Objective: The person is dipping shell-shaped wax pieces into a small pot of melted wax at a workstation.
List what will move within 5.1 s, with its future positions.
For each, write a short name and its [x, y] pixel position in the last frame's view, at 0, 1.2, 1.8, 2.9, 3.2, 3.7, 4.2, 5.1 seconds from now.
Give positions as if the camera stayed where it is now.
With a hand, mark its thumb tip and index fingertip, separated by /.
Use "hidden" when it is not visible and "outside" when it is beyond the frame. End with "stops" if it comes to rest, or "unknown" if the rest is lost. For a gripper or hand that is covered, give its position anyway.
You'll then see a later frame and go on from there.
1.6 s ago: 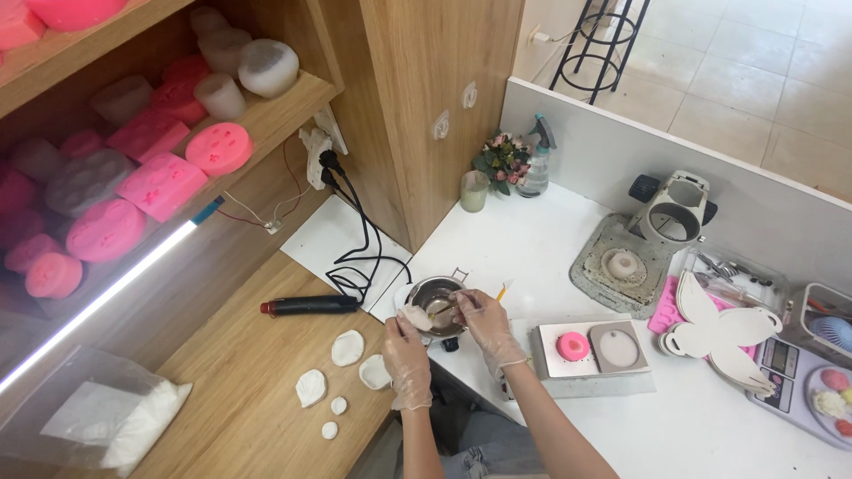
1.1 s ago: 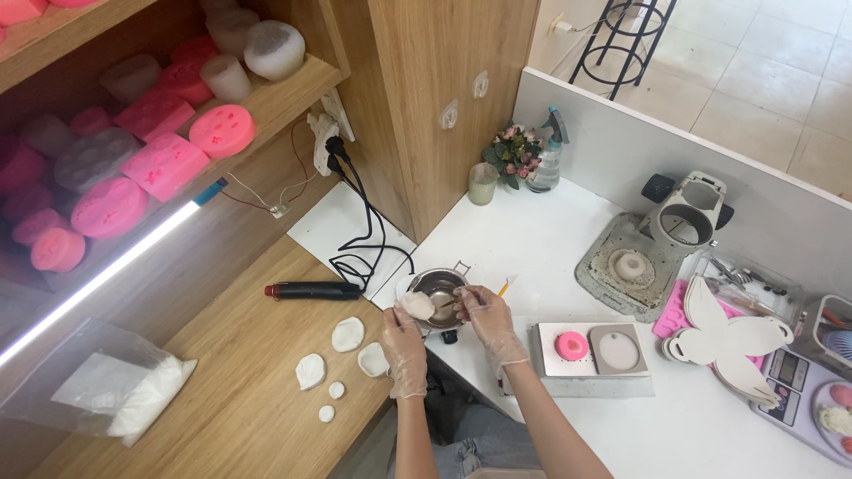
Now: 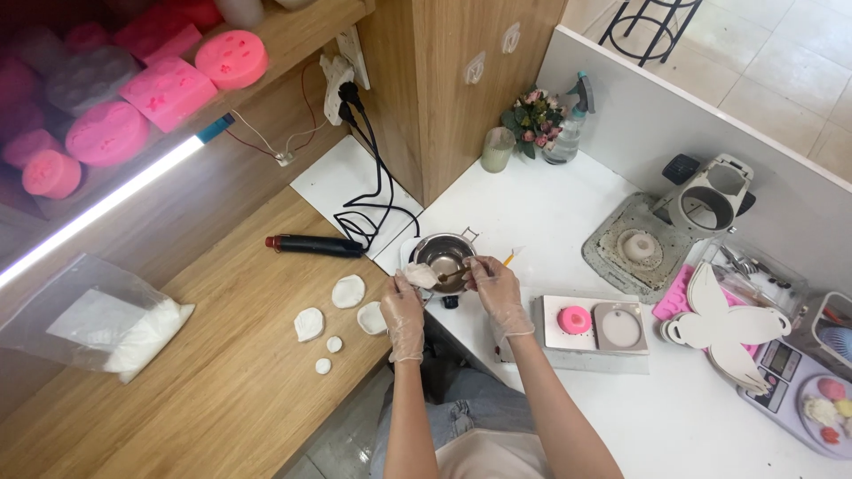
white petal-shaped mold: [419, 275] [413, 272] [417, 273] [414, 274] [408, 262] [386, 262] [339, 311] [312, 356]
left hand: [401, 271]/[415, 283] [401, 265]/[402, 277] [402, 267]/[404, 283] [397, 271]/[401, 284] [378, 263]/[397, 276] [356, 266]/[374, 284] [315, 321]/[325, 327] [282, 370]/[300, 378]

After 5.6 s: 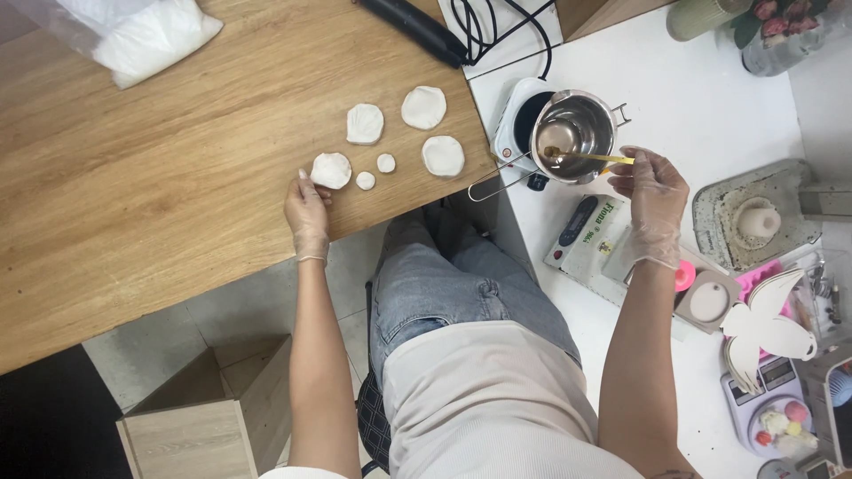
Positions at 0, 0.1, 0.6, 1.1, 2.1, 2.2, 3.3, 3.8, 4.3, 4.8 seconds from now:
large white petal-shaped mold: [442, 156] [442, 156] [442, 156] [442, 156] [447, 162] [444, 165] [431, 157] [438, 185] [486, 148] [497, 133]
long gold spoon: [590, 156] [590, 154] [588, 153] [580, 151] [582, 148] [581, 147] [577, 146] [607, 129] [597, 142] [568, 149]
left hand: [303, 171]/[323, 188] [310, 175]/[310, 188] [349, 194]/[343, 189] [461, 173]/[443, 134] [466, 175]/[431, 120] [458, 183]/[430, 128] [432, 178]/[413, 157] [411, 168]/[427, 172] [471, 152]/[472, 158] [485, 138]/[487, 143]
right hand: [641, 153]/[625, 152] [642, 151]/[627, 150] [636, 150]/[621, 148] [621, 150]/[607, 147] [625, 146]/[611, 144] [625, 145]/[610, 143] [605, 148]/[598, 141] [638, 135]/[618, 128] [645, 138]/[620, 142] [624, 142]/[601, 148]

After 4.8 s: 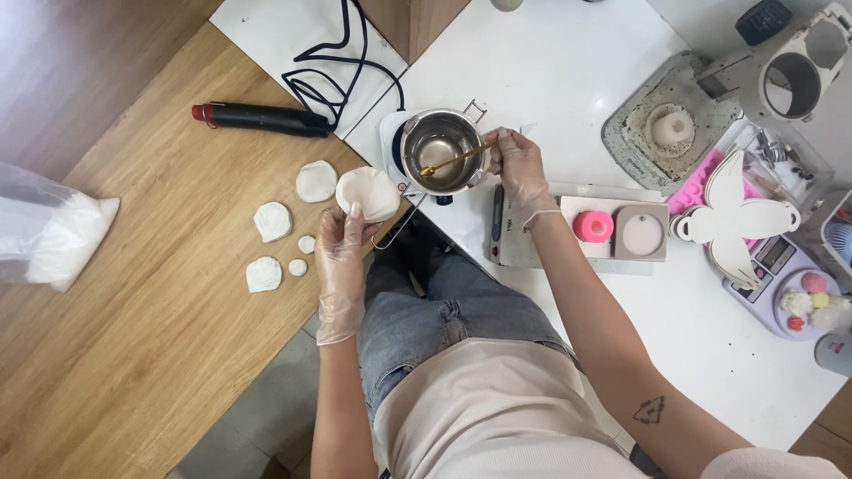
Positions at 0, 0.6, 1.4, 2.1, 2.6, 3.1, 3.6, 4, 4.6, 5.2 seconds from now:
large white petal-shaped mold: [367, 194] [414, 167] [406, 159] [403, 159] [414, 150] [422, 161] [423, 151] [429, 159] [429, 162] [402, 161]
long gold spoon: [457, 158] [453, 151] [470, 147] [480, 140] [452, 149] [451, 154] [452, 150] [448, 145] [452, 139] [470, 157]
left hand: [355, 209]/[363, 209] [399, 172]/[408, 177] [390, 167]/[397, 171] [388, 170]/[395, 170] [396, 165]/[404, 164] [398, 164]/[413, 168] [399, 163]/[413, 164] [399, 167]/[422, 164] [401, 165]/[418, 173] [386, 168]/[392, 172]
right hand: [501, 128]/[485, 142] [507, 116]/[485, 133] [504, 128]/[489, 139] [536, 117]/[518, 128] [505, 126]/[485, 138] [502, 126]/[483, 143] [512, 122]/[490, 138] [508, 124]/[486, 136] [512, 124]/[490, 132] [498, 135]/[482, 147]

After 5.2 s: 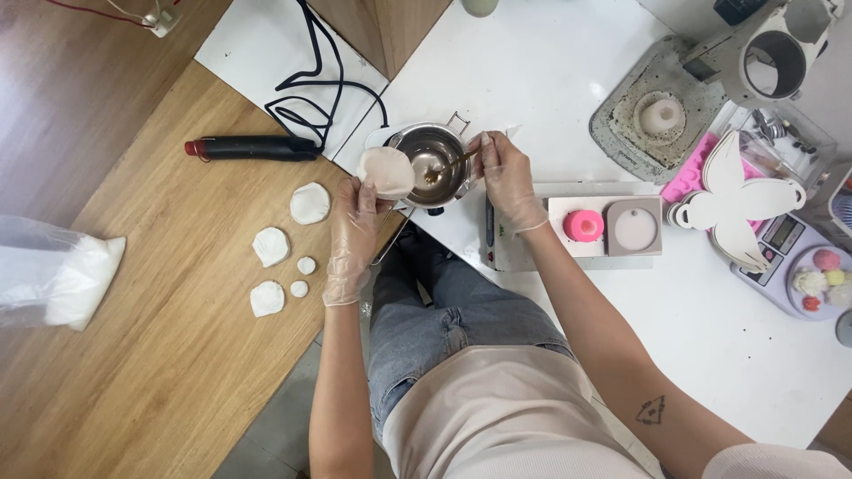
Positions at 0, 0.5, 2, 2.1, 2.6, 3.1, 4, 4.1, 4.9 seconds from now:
large white petal-shaped mold: [386, 173] [381, 169] [395, 143] [394, 146] [406, 163] [418, 138] [405, 164] stops
long gold spoon: [455, 162] [462, 154] [452, 138] [452, 140] [479, 137] [473, 146] [458, 144] stops
left hand: [370, 182]/[378, 185] [366, 180]/[371, 182] [383, 164]/[381, 161] [382, 166]/[380, 163] [391, 158]/[394, 173] [419, 148]/[404, 151] [393, 158]/[381, 169] stops
right hand: [482, 138]/[468, 151] [509, 121]/[491, 137] [512, 117]/[489, 128] [514, 118]/[491, 129] [539, 121]/[514, 131] [504, 135]/[489, 141] [510, 114]/[487, 132] [496, 117]/[475, 132] [481, 123]/[467, 135]

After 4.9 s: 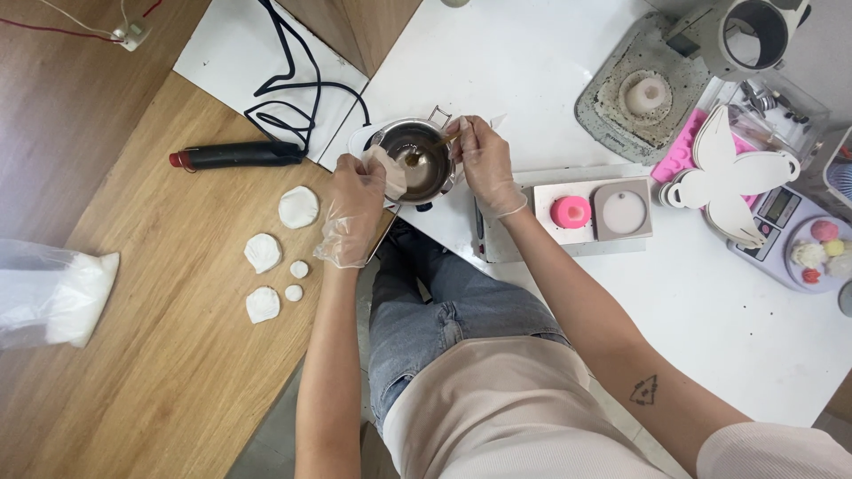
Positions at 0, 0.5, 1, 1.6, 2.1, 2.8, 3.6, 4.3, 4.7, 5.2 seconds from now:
right hand: [461, 121]/[448, 133] [494, 106]/[474, 124] [459, 113]/[445, 131] [461, 118]/[450, 134] [493, 104]/[473, 123] [470, 110]/[456, 127] [478, 124]/[463, 143] [461, 115]/[446, 131] [470, 113]/[460, 125] [476, 126]/[459, 143]

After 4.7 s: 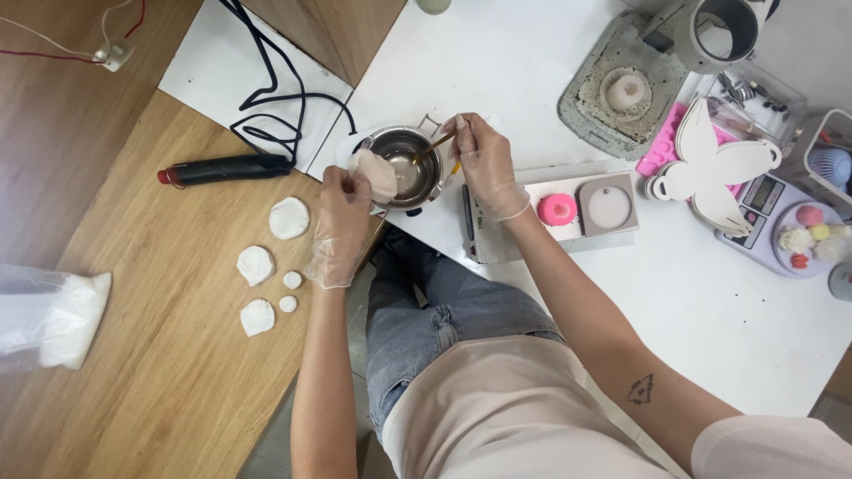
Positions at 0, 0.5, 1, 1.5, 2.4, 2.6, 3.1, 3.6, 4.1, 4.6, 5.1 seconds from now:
large white petal-shaped mold: [375, 176] [375, 182] [392, 196] [394, 194] [394, 201] [401, 203] [403, 204] [404, 205] [405, 205] [411, 201] [399, 182]
long gold spoon: [437, 144] [427, 165] [424, 156] [415, 156] [436, 154] [422, 165] [421, 164] [415, 165] [442, 166] [443, 162] [446, 173]
small steel melting pot: [401, 168] [401, 168] [401, 168] [401, 168] [401, 168] [401, 168] [401, 168] [401, 168] [401, 168] [427, 181] [454, 195]
left hand: [365, 176]/[355, 185] [355, 177]/[356, 191] [367, 182]/[374, 205] [370, 181]/[379, 204] [372, 188]/[378, 212] [377, 187]/[385, 210] [380, 192]/[383, 207] [382, 193]/[386, 211] [382, 195]/[388, 215] [391, 192]/[395, 215] [388, 195]/[385, 205]
right hand: [457, 120]/[448, 132] [465, 132]/[449, 149] [469, 118]/[450, 137] [444, 138]/[435, 144] [480, 119]/[461, 138] [464, 124]/[448, 142] [449, 134]/[437, 149] [450, 135]/[436, 149] [464, 137]/[457, 150] [463, 138]/[450, 151] [462, 134]/[458, 145]

